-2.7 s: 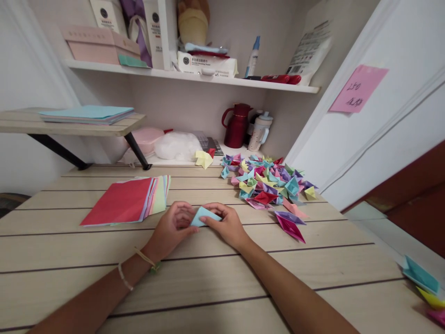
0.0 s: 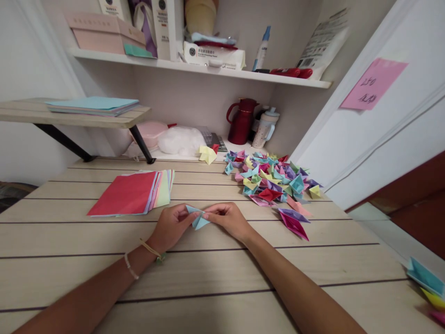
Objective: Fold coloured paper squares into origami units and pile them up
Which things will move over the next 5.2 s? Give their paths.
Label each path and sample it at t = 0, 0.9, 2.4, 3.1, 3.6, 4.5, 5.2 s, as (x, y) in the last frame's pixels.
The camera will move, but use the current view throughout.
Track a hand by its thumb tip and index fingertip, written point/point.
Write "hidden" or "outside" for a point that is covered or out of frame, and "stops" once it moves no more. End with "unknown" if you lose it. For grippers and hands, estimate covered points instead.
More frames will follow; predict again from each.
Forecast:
left hand: (199, 215)/(197, 220) (202, 221)/(201, 215) (199, 213)/(200, 204) (201, 213)/(200, 204) (200, 215)/(200, 208) (200, 224)/(197, 208) (198, 213)/(196, 211)
right hand: (206, 217)/(202, 214) (208, 211)/(205, 213) (209, 217)/(203, 207) (215, 213)/(203, 204) (207, 213)/(209, 200) (208, 218)/(207, 205) (211, 208)/(209, 207)

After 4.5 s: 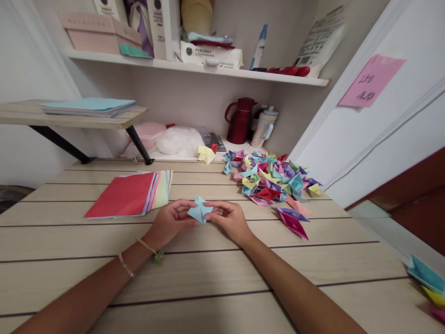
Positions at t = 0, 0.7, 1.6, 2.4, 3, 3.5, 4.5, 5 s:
light blue folded origami paper: (200, 212) (202, 215) (198, 209) (200, 207) (201, 206) (199, 207) (199, 202) (201, 203)
left hand: (198, 224)/(195, 208) (196, 214)/(194, 211) (191, 206)/(190, 205) (195, 213)/(195, 198) (194, 213)/(198, 210) (196, 212)/(195, 202) (191, 206)/(192, 199) (192, 210)/(192, 207)
right hand: (206, 219)/(205, 206) (209, 208)/(207, 208) (199, 223)/(202, 210) (211, 209)/(206, 207) (207, 215)/(204, 210) (207, 211)/(204, 209) (209, 213)/(214, 211) (209, 212)/(212, 208)

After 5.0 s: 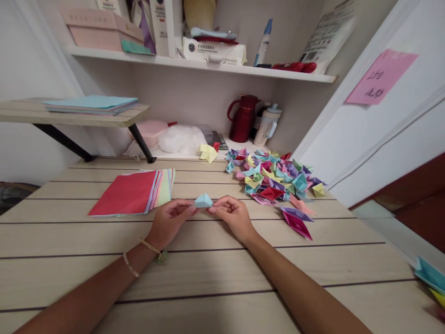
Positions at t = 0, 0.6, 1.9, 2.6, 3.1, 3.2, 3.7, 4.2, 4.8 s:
light blue folded origami paper: (204, 201) (202, 204) (200, 220) (199, 210) (201, 210) (201, 213) (203, 214) (202, 217) (204, 220)
left hand: (195, 209)/(194, 206) (197, 211)/(194, 204) (202, 215)/(198, 216) (197, 207)/(193, 211) (199, 212)/(195, 215) (199, 213)/(195, 216) (200, 213)/(200, 216) (204, 220)/(201, 224) (201, 216)/(203, 216)
right hand: (212, 211)/(215, 207) (212, 207)/(206, 201) (206, 212)/(200, 213) (207, 216)/(202, 210) (208, 217)/(203, 208) (207, 219)/(202, 210) (212, 216)/(202, 212) (206, 218)/(202, 205) (207, 216)/(203, 213)

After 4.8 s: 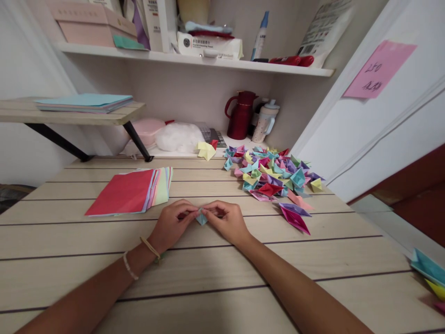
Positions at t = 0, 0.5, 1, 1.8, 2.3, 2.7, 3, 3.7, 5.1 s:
light blue folded origami paper: (202, 218) (198, 217) (195, 215) (198, 207) (200, 210) (195, 218) (194, 206) (195, 205) (198, 202)
left hand: (199, 213)/(201, 214) (194, 210)/(196, 213) (191, 204)/(192, 208) (201, 219)/(200, 201) (202, 224)/(203, 203) (203, 229)/(202, 216) (199, 213)/(196, 202) (195, 206)/(196, 205) (191, 200)/(190, 199)
right hand: (204, 213)/(201, 211) (205, 214)/(202, 212) (202, 216)/(198, 214) (206, 213)/(202, 212) (204, 210)/(203, 208) (199, 220)/(201, 217) (204, 214)/(204, 199) (202, 214)/(208, 213) (211, 208)/(206, 202)

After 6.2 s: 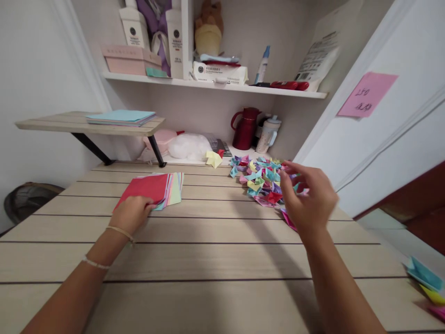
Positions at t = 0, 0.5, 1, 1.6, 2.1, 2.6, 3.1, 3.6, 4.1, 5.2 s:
red paper square: (169, 196) (184, 199) (202, 233) (211, 200) (206, 202) (200, 210) (202, 208) (204, 208) (207, 205) (208, 220)

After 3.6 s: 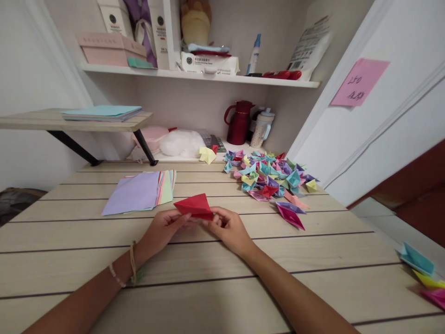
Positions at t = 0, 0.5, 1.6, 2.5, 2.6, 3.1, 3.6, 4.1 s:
red paper square: (195, 207) (198, 203) (199, 219) (202, 228) (200, 235) (192, 229) (200, 218) (199, 218)
left hand: (190, 218)/(195, 219) (191, 222)/(192, 206) (190, 222)/(190, 221) (190, 224)/(192, 219) (190, 221)/(193, 216) (188, 214)/(186, 212) (188, 215)/(188, 218) (192, 228)/(193, 214)
right hand: (206, 224)/(202, 213) (208, 216)/(207, 218) (206, 223)/(207, 225) (207, 231)/(203, 220) (210, 229)/(207, 222) (207, 233)/(200, 226) (213, 213)/(211, 216) (210, 217)/(206, 210)

